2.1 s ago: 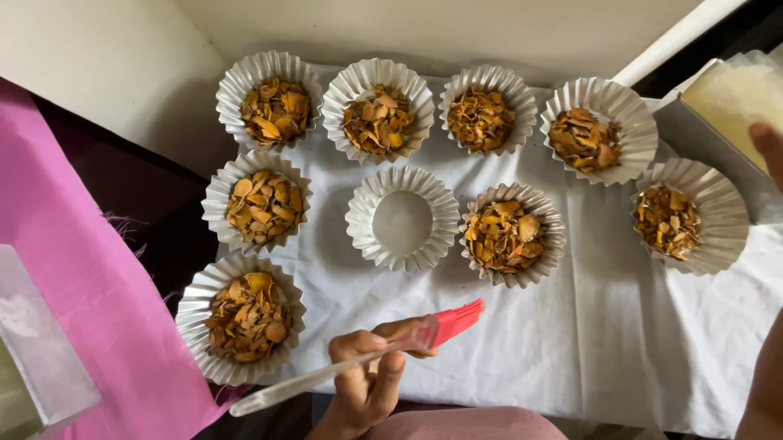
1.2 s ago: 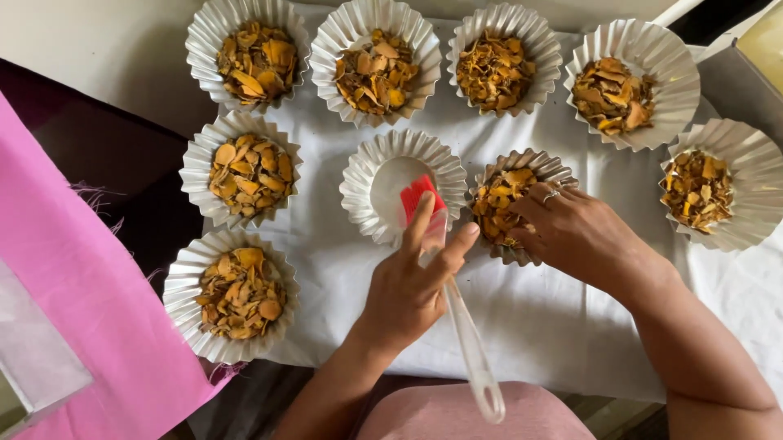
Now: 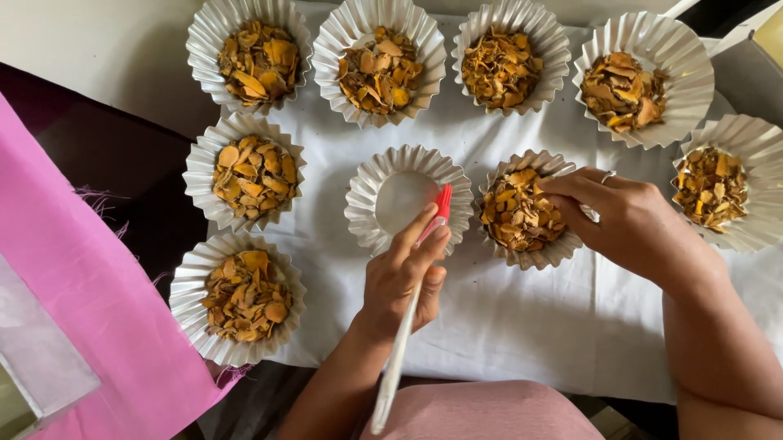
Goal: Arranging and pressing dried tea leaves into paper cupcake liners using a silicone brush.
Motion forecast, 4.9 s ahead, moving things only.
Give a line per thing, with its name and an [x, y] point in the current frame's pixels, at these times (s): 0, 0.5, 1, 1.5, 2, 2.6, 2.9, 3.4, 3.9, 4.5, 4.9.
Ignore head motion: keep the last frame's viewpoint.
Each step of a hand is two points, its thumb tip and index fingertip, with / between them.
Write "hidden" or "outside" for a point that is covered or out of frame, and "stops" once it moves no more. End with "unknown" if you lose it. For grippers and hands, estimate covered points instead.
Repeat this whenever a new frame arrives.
red silicone brush with clear handle: [414, 297] [367, 314] [379, 298] [354, 287] [376, 271] [382, 289] [353, 283] [367, 281] [397, 317] [350, 295] [364, 291]
broad tan dried slice: hidden hidden hidden hidden hidden hidden hidden hidden [503, 219] [437, 214] [398, 212]
left hand: [436, 270]/[442, 231] [399, 297]/[404, 257] [399, 266]/[395, 239] [379, 265]/[370, 236] [406, 256]/[403, 226] [405, 269]/[402, 240] [371, 271]/[363, 243] [391, 266]/[385, 237] [431, 294]/[423, 271] [368, 277]/[359, 250] [389, 274]/[383, 247]
right hand: [555, 201]/[542, 186] [523, 206]/[513, 187] [462, 216]/[458, 159] [535, 196]/[525, 171] [523, 206]/[513, 195] [489, 209]/[482, 194] [524, 181]/[517, 156] [550, 199]/[549, 199] [516, 225]/[500, 219] [492, 207]/[488, 178] [506, 243]/[505, 212]

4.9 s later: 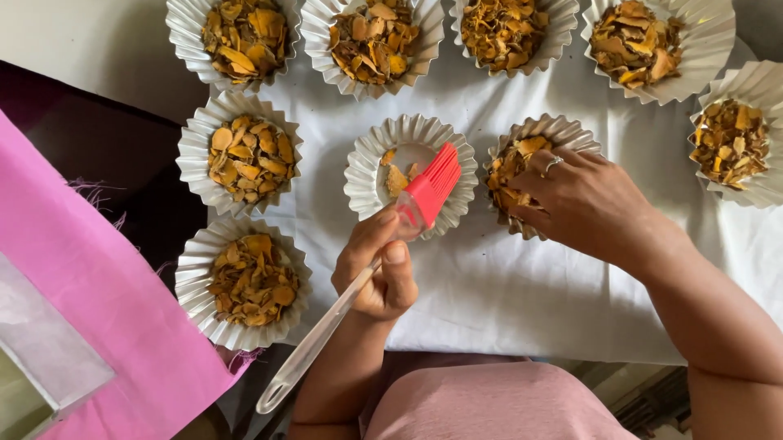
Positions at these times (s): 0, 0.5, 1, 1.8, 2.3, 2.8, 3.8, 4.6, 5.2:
red silicone brush with clear handle: [369, 266] [419, 280] [359, 286] [383, 276] [387, 282] [353, 271] [407, 283] [353, 270] [366, 264]
small orange dried slice: hidden [533, 178] [491, 173] [412, 154] [412, 154] [412, 154] [412, 154] hidden hidden
long orange dried slice: hidden hidden hidden [540, 173] [495, 186] [434, 176] stops
left hand: [394, 248]/[386, 221] [451, 261]/[448, 234] [369, 287]/[361, 263] [407, 264]/[403, 235] [415, 261]/[410, 234] [365, 259]/[354, 233] [429, 268]/[423, 239] [365, 259]/[358, 231] [398, 234]/[377, 221]
right hand: [513, 211]/[511, 179] [543, 196]/[531, 174] [507, 185]/[499, 164] [560, 172]/[545, 171] [523, 189]/[518, 162] [499, 177]/[498, 136] [525, 199]/[514, 182] [479, 169]/[463, 153] [528, 168]/[527, 152]

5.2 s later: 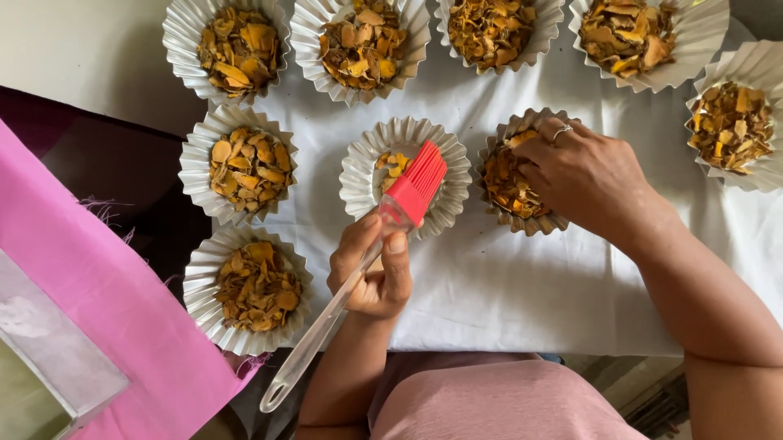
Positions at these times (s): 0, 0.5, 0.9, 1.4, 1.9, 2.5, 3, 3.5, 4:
red silicone brush with clear handle: [362, 266] [367, 261] [369, 259] [407, 276] [356, 277] [358, 264] [369, 265] [428, 269] [376, 271]
orange-brown dried slice: hidden hidden hidden [512, 170] [473, 182] hidden hidden hidden hidden
orange dried slice: hidden hidden hidden hidden hidden hidden hidden [511, 173] [479, 177]
left hand: [393, 236]/[371, 224] [398, 233]/[378, 221] [404, 229]/[385, 212] [444, 250]/[432, 230] [384, 237]/[370, 226] [385, 235]/[367, 220] [400, 235]/[383, 223] [467, 245]/[457, 229] [418, 234]/[404, 217]
right hand: [523, 164]/[522, 148] [541, 172]/[525, 155] [545, 173]/[526, 157] [530, 181]/[515, 141] [485, 192]/[474, 140] [567, 149]/[557, 127] [526, 139]/[547, 156] [517, 189]/[512, 190] [492, 168]/[481, 174]

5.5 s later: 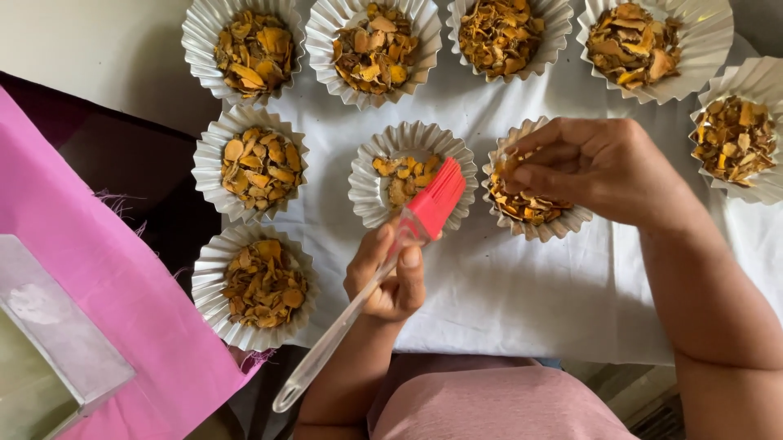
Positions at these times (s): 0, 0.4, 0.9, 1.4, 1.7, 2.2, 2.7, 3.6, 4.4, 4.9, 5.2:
red silicone brush with clear handle: [378, 276] [408, 287] [376, 272] [383, 270] [392, 281] [362, 279] [355, 268] [349, 267] [327, 273] [352, 271] [380, 260]
left hand: [417, 252]/[394, 229] [438, 258]/[431, 241] [402, 241]/[385, 225] [411, 237]/[396, 221] [427, 254]/[414, 236] [397, 251]/[379, 233] [382, 244]/[363, 229] [376, 240]/[359, 226] [352, 253]/[331, 242] [381, 244]/[362, 230] [424, 233]/[406, 209]
right hand: [521, 184]/[510, 162] [497, 196]/[486, 172] [520, 158]/[502, 137] [506, 168]/[513, 164] [512, 186]/[496, 164] [478, 195]/[468, 176] [480, 131]/[498, 132] [479, 142]/[478, 145] [441, 179]/[439, 150] [536, 196]/[530, 167] [530, 178]/[533, 177]

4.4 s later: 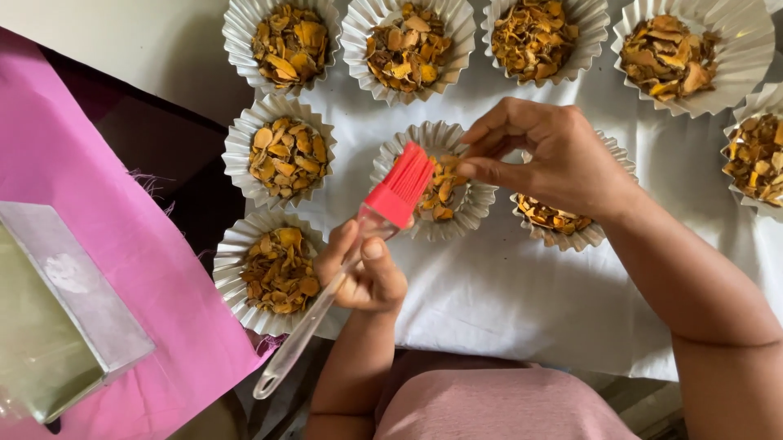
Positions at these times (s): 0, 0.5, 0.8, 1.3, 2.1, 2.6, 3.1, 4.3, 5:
red silicone brush with clear handle: [350, 262] [374, 262] [404, 252] [416, 238] [364, 234] [386, 234] [405, 253] [380, 246] [395, 250]
left hand: [375, 244]/[356, 231] [404, 237]/[386, 222] [450, 228]/[434, 203] [458, 217]/[445, 192] [399, 199]/[382, 184] [424, 200]/[406, 183] [448, 228]/[436, 204] [415, 211]/[397, 196] [435, 231]/[422, 210]
right hand: [467, 177]/[467, 148] [557, 201]/[553, 173] [552, 183]/[555, 183] [549, 163]/[540, 147] [500, 177]/[491, 141] [532, 190]/[542, 157] [548, 194]/[547, 179] [553, 202]/[567, 186] [576, 179]/[560, 161]

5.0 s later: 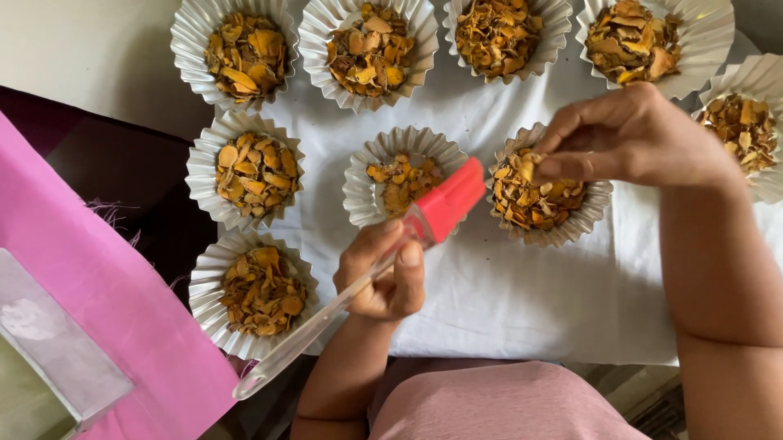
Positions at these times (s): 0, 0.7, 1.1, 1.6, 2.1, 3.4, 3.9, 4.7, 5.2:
red silicone brush with clear handle: [371, 271] [343, 292] [345, 283] [359, 281] [394, 276] [353, 277] [362, 277] [363, 277] [382, 271]
small yellow dried slice: [530, 169] [467, 169] hidden hidden hidden hidden hidden hidden hidden
left hand: [411, 248]/[395, 228] [372, 263]/[352, 247] [371, 256]/[350, 244] [389, 248]/[371, 235] [434, 242]/[420, 225] [384, 241]/[365, 227] [396, 240]/[376, 227] [401, 241]/[380, 228] [427, 244]/[411, 228]
right hand: [551, 181]/[534, 163] [479, 181]/[474, 174] [493, 163]/[483, 142] [542, 192]/[557, 196] [490, 178]/[487, 171] [476, 255]/[464, 215] [523, 190]/[560, 174] [536, 185]/[536, 170] [499, 179]/[486, 168]

